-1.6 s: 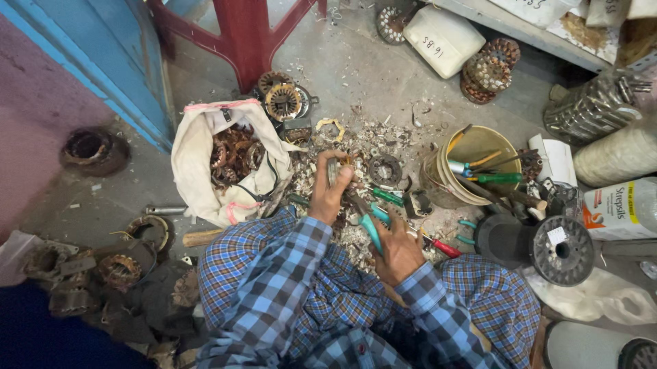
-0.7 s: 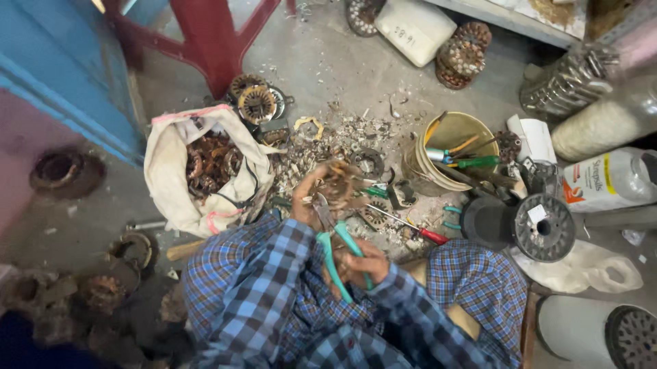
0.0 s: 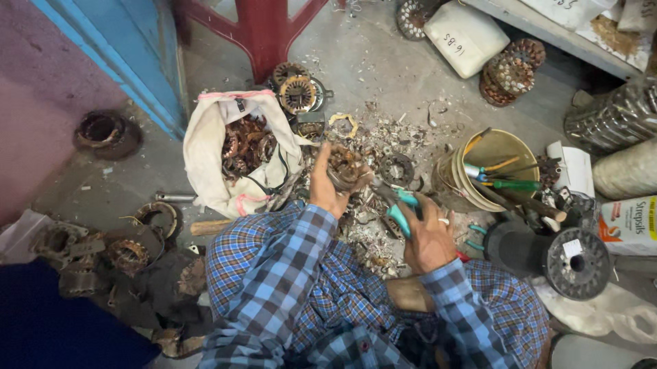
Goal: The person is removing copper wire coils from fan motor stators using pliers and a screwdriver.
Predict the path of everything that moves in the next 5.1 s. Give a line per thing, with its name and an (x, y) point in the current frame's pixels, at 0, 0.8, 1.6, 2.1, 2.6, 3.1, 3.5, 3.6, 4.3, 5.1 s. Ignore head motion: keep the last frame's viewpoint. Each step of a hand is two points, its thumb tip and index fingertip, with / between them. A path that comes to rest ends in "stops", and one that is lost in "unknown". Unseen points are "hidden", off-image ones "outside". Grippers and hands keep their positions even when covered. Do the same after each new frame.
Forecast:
teal-handled pliers: (396, 204) (388, 204) (382, 203) (387, 201) (391, 211) (395, 240) (389, 226) (388, 227) (388, 226) (412, 216)
small round slotted fan stator: (345, 169) (350, 165) (347, 171) (355, 170) (353, 169) (368, 188) (362, 185) (361, 190) (358, 193) (370, 191)
left hand: (324, 146)/(342, 148) (352, 146)/(352, 143) (338, 149)/(341, 147) (347, 153)/(350, 149) (361, 168)/(356, 155) (370, 187)/(375, 179) (359, 165)/(365, 171) (358, 163)/(368, 170) (353, 163)/(367, 173) (360, 172)/(375, 176)
right hand: (411, 235)/(400, 200) (406, 231)/(400, 201) (378, 235)/(385, 202) (382, 232)/(392, 197) (390, 237)/(392, 212) (398, 263)/(379, 256) (383, 252)/(388, 222) (382, 254)/(382, 220) (394, 255)/(387, 213) (407, 243)/(393, 224)

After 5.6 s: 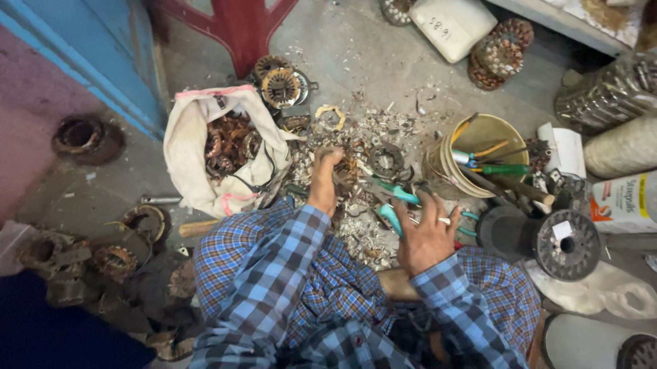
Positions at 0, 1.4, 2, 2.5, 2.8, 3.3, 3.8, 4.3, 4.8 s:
teal-handled pliers: (392, 202) (389, 217) (381, 238) (395, 202) (402, 204) (379, 214) (383, 214) (376, 227) (400, 225)
small round slotted fan stator: (340, 170) (352, 178) (343, 173) (334, 165) (337, 164) (342, 167) (348, 170) stops
left hand: (335, 154)/(339, 151) (360, 164)/(361, 161) (332, 163)/(358, 149) (313, 147)/(331, 143) (314, 147)/(338, 145) (320, 150)/(341, 146) (335, 155)/(347, 153) (353, 170)/(352, 157) (337, 162)/(350, 151)
right hand: (408, 236)/(398, 202) (403, 245)/(392, 214) (384, 248)/(366, 242) (401, 220)/(398, 205) (408, 241)/(396, 233) (377, 234)/(378, 210) (384, 239)/(385, 211) (369, 246)/(365, 238) (420, 230)/(391, 230)

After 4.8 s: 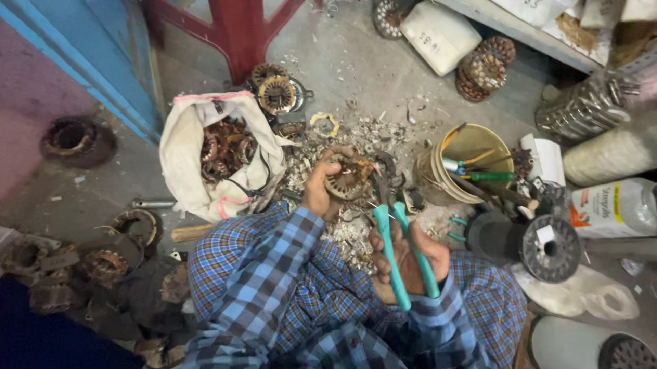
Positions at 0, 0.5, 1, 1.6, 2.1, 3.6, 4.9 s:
teal-handled pliers: (395, 228) (383, 220) (376, 213) (374, 213) (370, 204) (374, 243) (374, 243)
small round slotted fan stator: (346, 177) (341, 174) (337, 175) (337, 174) (342, 183) (304, 182) (302, 177)
left hand: (333, 167)/(346, 156) (340, 173)/(342, 154) (326, 168)/(333, 155) (312, 151)/(340, 148) (332, 159)/(357, 164) (308, 179)/(296, 171) (356, 178)/(354, 184)
right hand: (415, 232)/(387, 232) (376, 246)/(381, 218) (369, 224)/(359, 225) (370, 232)/(370, 212) (363, 224)/(363, 214) (379, 238)/(382, 234) (362, 188)/(361, 191)

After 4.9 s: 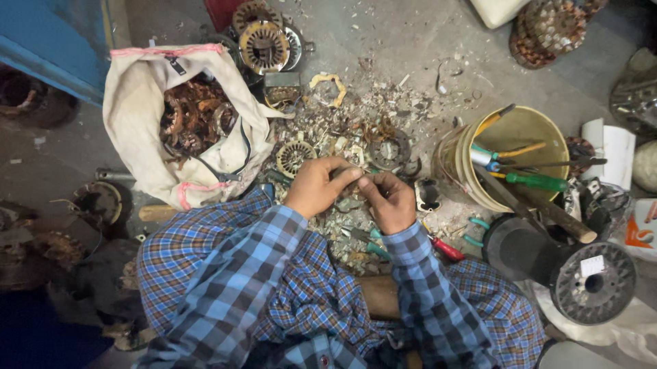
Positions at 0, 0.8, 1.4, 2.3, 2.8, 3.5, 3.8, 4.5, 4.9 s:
bunch of copper wire scraps: (347, 182) (333, 166) (307, 162) (333, 166) (303, 158) (347, 185) (346, 177) (349, 176) (342, 169)
left hand: (357, 173)/(354, 178) (340, 143)/(347, 156) (311, 134)/(311, 147) (335, 141)/(340, 150) (300, 135)/(306, 135) (349, 166)/(356, 165) (355, 178)/(357, 173) (352, 175)/(352, 165) (346, 160)/(348, 160)
right hand: (364, 182)/(363, 183) (374, 173)/(373, 165) (356, 217)/(357, 211) (388, 144)/(389, 135) (359, 186)/(366, 168) (367, 174)/(373, 156) (356, 173)/(360, 159) (361, 169)/(366, 173) (367, 178)/(369, 168)

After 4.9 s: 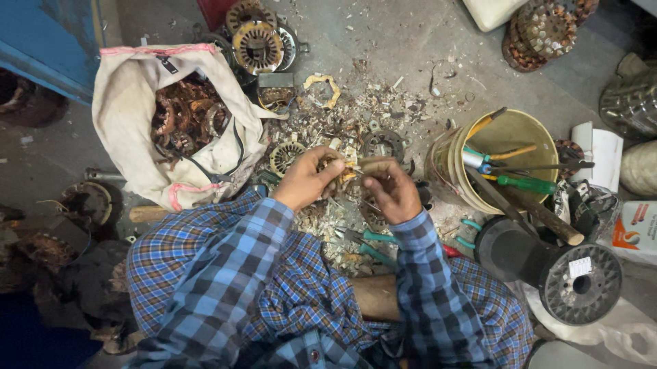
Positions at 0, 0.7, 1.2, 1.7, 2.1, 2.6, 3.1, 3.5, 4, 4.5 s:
bunch of copper wire scraps: (340, 172) (342, 172) (336, 169) (306, 152) (308, 167) (331, 172) (305, 160) (326, 174) (284, 153) (279, 155)
left hand: (344, 164)/(346, 163) (349, 172)/(348, 166) (345, 167)/(341, 158) (294, 131)/(291, 128) (309, 132)/(310, 155) (343, 166)/(341, 164) (301, 132)/(302, 139) (338, 157)/(337, 166) (266, 122)/(296, 128) (261, 125)/(275, 132)
right hand: (365, 181)/(367, 171) (361, 186)/(363, 176) (346, 181)/(343, 174) (369, 169)/(371, 157) (355, 172)/(354, 166) (362, 166)/(357, 167) (339, 178)/(338, 167) (358, 167)/(357, 155) (356, 170)/(355, 160) (349, 177)/(340, 173)

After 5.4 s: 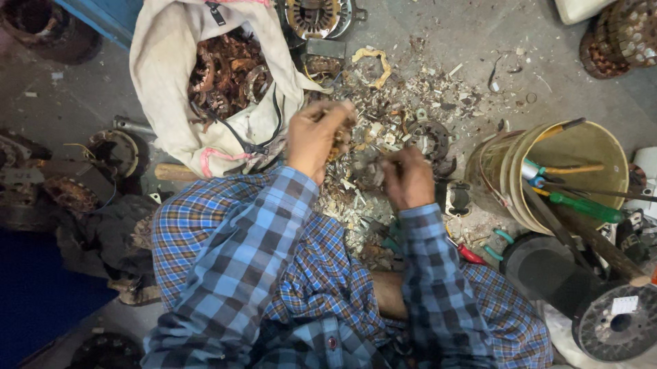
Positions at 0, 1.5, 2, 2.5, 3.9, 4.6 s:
bunch of copper wire scraps: (338, 140) (337, 121) (332, 125) (335, 133) (345, 130) (362, 151)
left hand: (350, 105)/(349, 110) (320, 79)/(345, 96) (317, 84)/(333, 98) (319, 83)/(333, 117) (335, 90)/(343, 108) (359, 106)/(373, 129)
right hand: (385, 159)/(386, 161) (392, 182)/(388, 175) (435, 156)/(438, 146) (410, 141)/(423, 127) (404, 131)/(408, 126) (400, 150)/(412, 142)

